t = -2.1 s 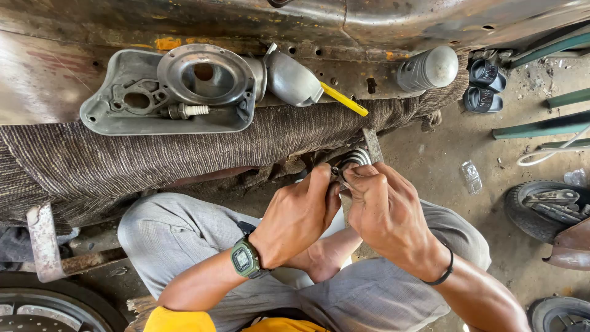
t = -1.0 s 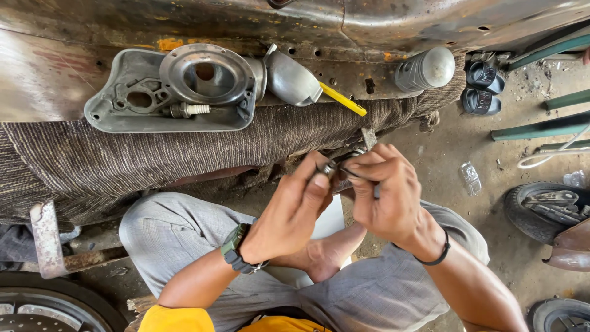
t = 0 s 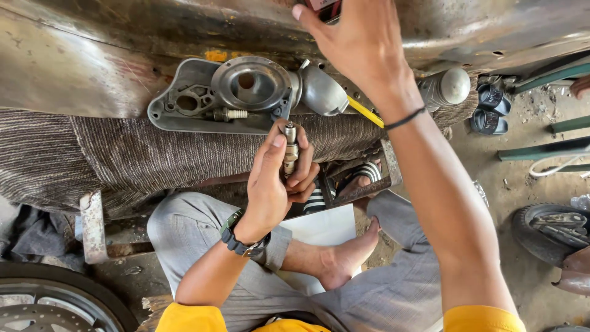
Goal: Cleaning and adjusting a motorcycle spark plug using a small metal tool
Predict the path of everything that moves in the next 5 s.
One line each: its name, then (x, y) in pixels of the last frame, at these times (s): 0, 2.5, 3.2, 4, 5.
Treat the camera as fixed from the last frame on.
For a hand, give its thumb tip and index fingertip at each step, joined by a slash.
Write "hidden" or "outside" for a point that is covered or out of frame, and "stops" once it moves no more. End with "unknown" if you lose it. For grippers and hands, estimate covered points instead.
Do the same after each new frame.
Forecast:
metal spark plug with white insulator: (289, 148) (298, 151) (302, 155) (304, 152) (317, 163)
thin dark gray abrasive strip: hidden (367, 21) (367, 21) (385, 114) (328, 173)
left hand: (281, 135)/(301, 145) (290, 140)/(306, 148) (299, 144)/(317, 152) (300, 140)/(319, 152) (326, 180)/(330, 170)

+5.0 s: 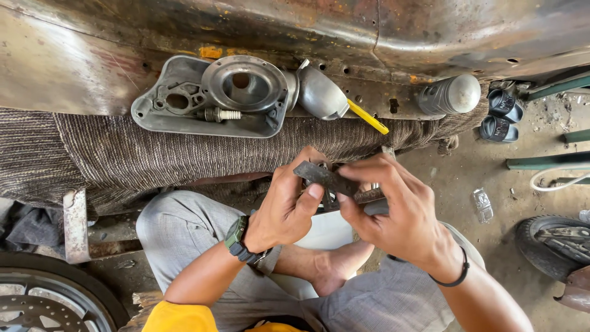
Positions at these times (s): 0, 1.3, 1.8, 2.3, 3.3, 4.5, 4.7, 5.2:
metal spark plug with white insulator: (316, 168) (323, 178) (321, 185) (321, 188) (321, 180) (324, 191) (324, 182) (323, 174)
thin dark gray abrasive strip: (326, 179) (327, 185) (321, 194) (321, 197) (324, 185) (324, 196) (327, 189) (344, 179)
left hand: (324, 186)/(329, 175) (334, 198)/(329, 196) (332, 203)/(327, 200) (333, 207)/(326, 201) (333, 198)/(326, 197) (340, 206)/(328, 201) (335, 202)/(329, 196) (317, 184)/(336, 181)
right hand: (344, 196)/(351, 172) (344, 191)/(352, 191) (338, 198)/(346, 200) (337, 200)/(346, 202) (332, 194)/(346, 187) (339, 204)/(345, 196) (342, 193)/(348, 191) (354, 186)/(359, 181)

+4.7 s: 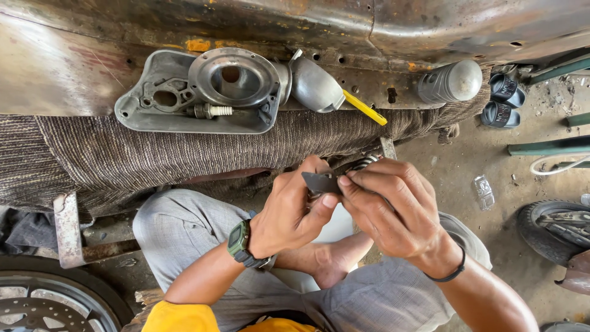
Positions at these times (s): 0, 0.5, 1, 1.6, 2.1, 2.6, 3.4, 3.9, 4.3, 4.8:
thin dark gray abrasive strip: (324, 184) (342, 173) (343, 168) (342, 167) (349, 173) (359, 173) (358, 183) (345, 180) (343, 186) (354, 194)
left hand: (333, 197)/(327, 191) (314, 179)/(333, 176) (313, 174)/(326, 182) (314, 175)/(333, 172) (315, 181)/(330, 180) (312, 174)/(326, 183) (311, 182)/(327, 186) (311, 183)/(326, 188) (313, 188)/(327, 190) (309, 195)/(328, 192)
right hand: (340, 187)/(346, 185) (352, 180)/(357, 175) (361, 177)/(360, 171) (354, 180)/(359, 173) (358, 189)/(367, 185) (367, 181)/(376, 175) (360, 188)/(368, 181) (356, 188)/(365, 190) (353, 192)/(361, 197) (354, 202)/(367, 198)

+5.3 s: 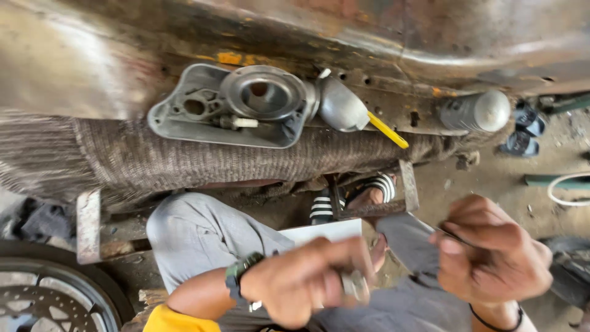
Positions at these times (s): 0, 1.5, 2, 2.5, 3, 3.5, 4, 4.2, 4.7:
metal spark plug with white insulator: (352, 284) (360, 215) (362, 217) (367, 196) (367, 195) (365, 196) (370, 199) stops
thin dark gray abrasive strip: (442, 232) (396, 228) (398, 227) (410, 224) (409, 211) (402, 210) stops
left hand: (337, 281)/(368, 279) (351, 218)/(367, 210) (354, 221)/(371, 214) (369, 206)/(381, 193) (373, 211)/(375, 190) (377, 211)/(367, 187) (376, 213)/(368, 194) stops
right hand: (443, 232)/(462, 236) (394, 246)/(415, 251) (393, 245)/(416, 251) (413, 217)/(436, 228) (411, 212)/(432, 213) (400, 213)/(417, 199) (399, 209)/(415, 195) stops

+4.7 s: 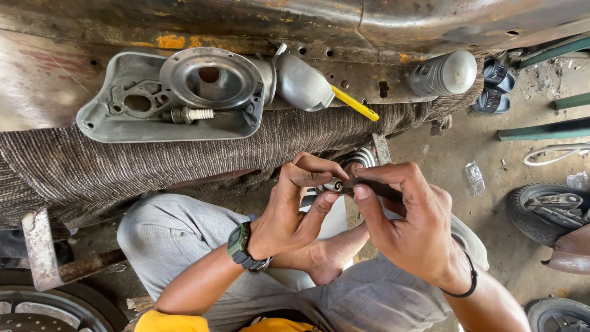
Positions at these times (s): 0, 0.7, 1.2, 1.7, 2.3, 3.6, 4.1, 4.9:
metal spark plug with white insulator: (331, 186) (331, 188) (328, 184) (322, 178) (320, 173) (305, 163) (308, 161) (300, 152)
thin dark gray abrasive strip: (366, 188) (366, 191) (365, 189) (361, 202) (348, 199) hidden hidden hidden
left hand: (337, 197)/(325, 181) (337, 197)/(324, 185) (334, 195)/(323, 179) (329, 190)/(315, 173) (326, 184)/(314, 171) (299, 165)/(304, 153) (301, 162)/(303, 151) (310, 154)/(302, 137)
right hand: (361, 187)/(370, 172) (360, 191)/(367, 179) (362, 192)/(367, 179) (349, 190)/(349, 162) (348, 191)/(337, 168) (331, 175)/(329, 157) (317, 174)/(332, 184) (357, 169)/(354, 157)

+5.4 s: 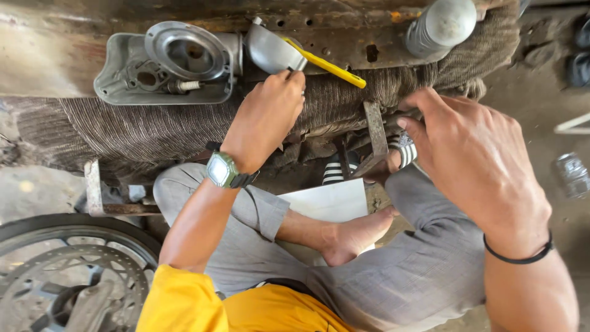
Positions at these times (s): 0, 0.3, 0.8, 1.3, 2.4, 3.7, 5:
metal spark plug with white insulator: (297, 74) (290, 90) (280, 110) (300, 176) (349, 219) (343, 205) (354, 221)
thin dark gray abrasive strip: (406, 114) (404, 116) (407, 113) (382, 176) (394, 231) (386, 223) (396, 226)
left hand: (298, 99)/(292, 87) (290, 100)/(283, 95) (283, 112)/(281, 101) (307, 184)/(299, 165) (357, 227)/(353, 210) (367, 217)/(353, 194) (363, 232)/(360, 211)
right hand: (413, 122)/(419, 107) (414, 124)/(420, 109) (424, 122)/(407, 91) (384, 181)/(394, 174) (392, 239)/(409, 227) (386, 222)/(402, 229) (393, 225)/(400, 231)

